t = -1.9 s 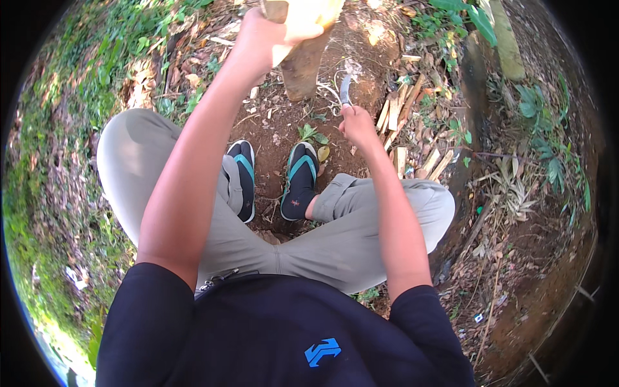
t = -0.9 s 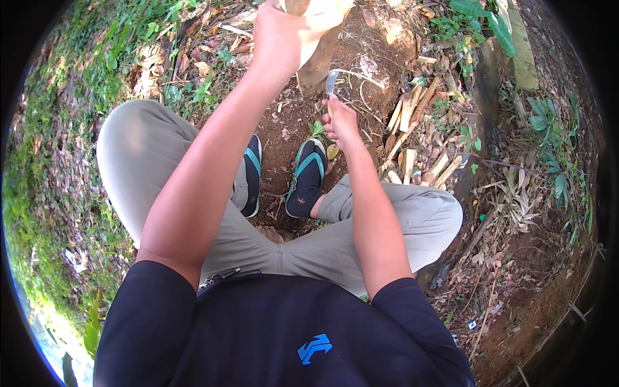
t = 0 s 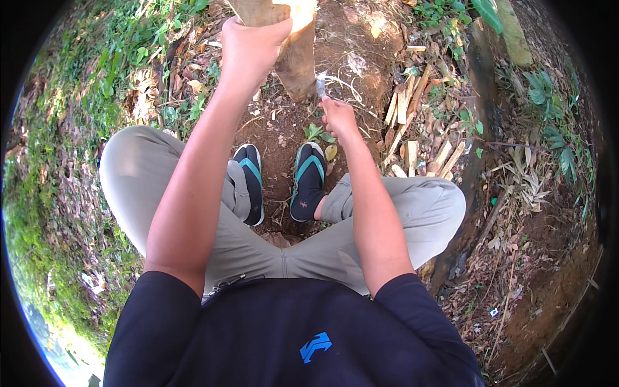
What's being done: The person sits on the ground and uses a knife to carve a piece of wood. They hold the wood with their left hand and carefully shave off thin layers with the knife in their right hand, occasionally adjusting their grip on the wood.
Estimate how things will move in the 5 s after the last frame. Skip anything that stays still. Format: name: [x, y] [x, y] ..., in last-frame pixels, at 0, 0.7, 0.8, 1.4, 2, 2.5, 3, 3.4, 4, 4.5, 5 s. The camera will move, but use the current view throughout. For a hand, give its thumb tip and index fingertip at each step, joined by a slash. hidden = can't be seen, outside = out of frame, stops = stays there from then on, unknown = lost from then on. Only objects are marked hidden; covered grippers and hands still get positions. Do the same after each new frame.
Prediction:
wooden plank: [298, 31] [299, 33] [298, 34] [283, 17] outside outside outside outside outside outside outside
knife with wooden handle: [321, 90] [322, 93] [322, 93] [325, 90] [322, 91] [323, 90] [318, 85] [321, 81] [326, 85] [333, 79] [341, 66]
left hand: [296, 20]/[281, 13] [303, 16]/[292, 3] [304, 15]/outside [307, 17]/outside [302, 20]/[281, 4] [311, 27]/[293, 12] [295, 22]/[270, 4] [294, 24]/[263, 4] [299, 34]/[283, 15] [314, 35]/[293, 11] outside
right hand: [326, 96]/[320, 108] [326, 101]/[324, 111] [328, 101]/[324, 110] [327, 96]/[323, 106] [326, 102]/[328, 108] [327, 100]/[328, 107] [321, 95]/[324, 102] [324, 89]/[316, 96] [328, 93]/[331, 101] [339, 93]/[329, 110] [346, 80]/[330, 100]

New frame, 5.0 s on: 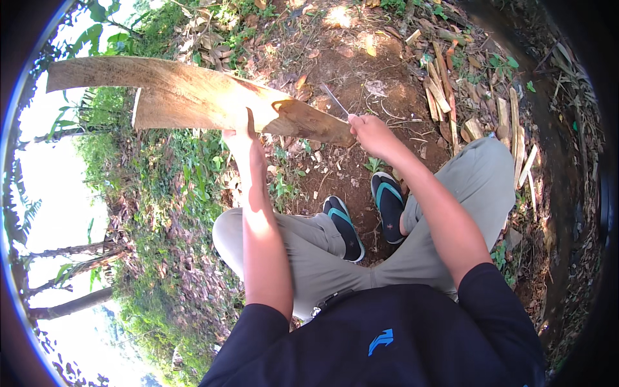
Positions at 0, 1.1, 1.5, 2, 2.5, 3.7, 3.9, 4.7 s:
wooden plank: [218, 100] [217, 127] [207, 133] [209, 131] [206, 132] [200, 132] [201, 135] [233, 121]
knife with wooden handle: [342, 108] [331, 123] [321, 131] [318, 126] [317, 130] [330, 131] [323, 131] [345, 129]
left hand: [235, 109]/[225, 105] [233, 117]/[233, 107] [219, 123]/[220, 114] [219, 120]/[227, 109] [217, 118]/[222, 110] [209, 122]/[215, 115] [214, 126]/[217, 112] [215, 121]/[223, 106]
right hand: [351, 116]/[354, 136] [340, 133]/[348, 145] [333, 138]/[344, 147] [335, 138]/[344, 146] [330, 140]/[340, 147] [332, 138]/[341, 145] [337, 140]/[347, 146] [342, 137]/[351, 145]

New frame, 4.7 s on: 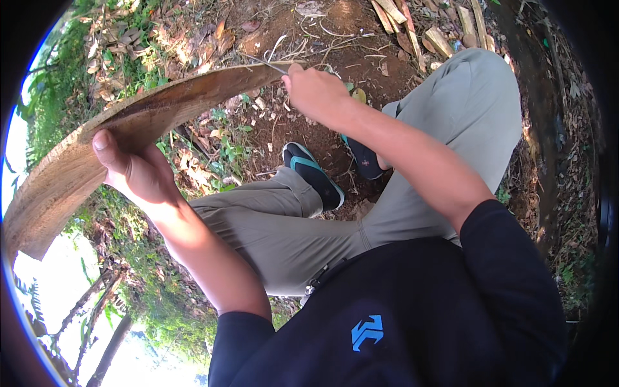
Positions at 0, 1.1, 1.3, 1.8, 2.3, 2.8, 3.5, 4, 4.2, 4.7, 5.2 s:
wooden plank: [118, 128] [99, 142] [98, 146] [100, 140] [104, 142] [99, 146] [106, 136] [114, 129] [115, 132] stops
knife with wooden handle: [277, 69] [285, 67] [276, 71] [283, 68] [297, 75] [273, 73] [283, 75] [306, 66] [300, 67] stops
left hand: [90, 147]/[105, 113] [103, 127]/[103, 114] [106, 123]/[94, 118] [114, 120]/[95, 118] [112, 119]/[95, 118] [107, 122]/[91, 122] [112, 118]/[93, 120] [88, 144]/[88, 127] [87, 149]/[87, 126] [85, 152]/[90, 122] [89, 153]/[93, 121]
right hand: [275, 80]/[291, 86] [291, 78]/[305, 95] [285, 79]/[299, 87] [291, 80]/[304, 84] [305, 79]/[317, 83] [282, 81]/[295, 85] [294, 84]/[306, 84] [315, 78]/[324, 78] [311, 71]/[321, 74] [306, 73]/[320, 76] [311, 70]/[318, 67]

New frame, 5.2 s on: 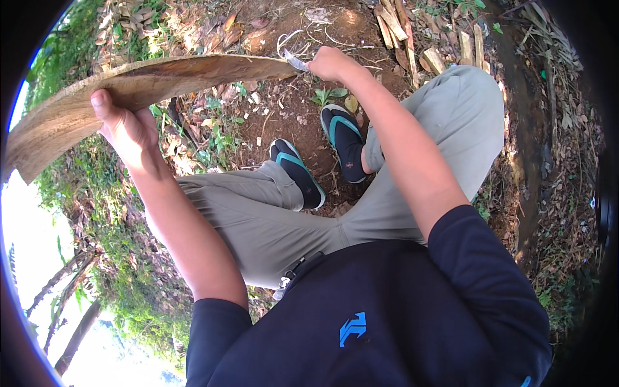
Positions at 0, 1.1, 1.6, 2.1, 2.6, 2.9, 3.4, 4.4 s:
wooden plank: [124, 87] [124, 82] [123, 90] [125, 87] [123, 89] [119, 88] [121, 92] [118, 101]
knife with wooden handle: [300, 65] [297, 64] [293, 60] [296, 64] [300, 66] [299, 66] [333, 29] [304, 69]
left hand: [95, 96]/[102, 73] [102, 100]/[112, 76] [93, 114]/[105, 77] [87, 115]/[108, 61] [94, 124]/[115, 75] [94, 115]/[110, 66] [94, 119]/[116, 77] [96, 133]/[122, 86]
right hand: [312, 67]/[319, 65] [306, 70]/[314, 69] [307, 69]/[312, 68] [304, 73]/[310, 72] [305, 74]/[311, 81] [304, 65]/[300, 76] [331, 37]/[322, 49] [311, 69]/[313, 82]

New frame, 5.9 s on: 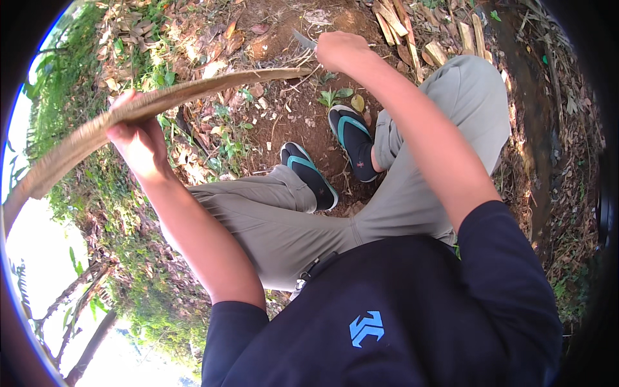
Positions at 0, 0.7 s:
wooden plank: [133, 108] [120, 101]
knife with wooden handle: [309, 44] [244, 59]
left hand: [106, 143]/[123, 95] [95, 97]/[111, 94]
right hand: [326, 54]/[330, 53] [257, 68]/[268, 62]

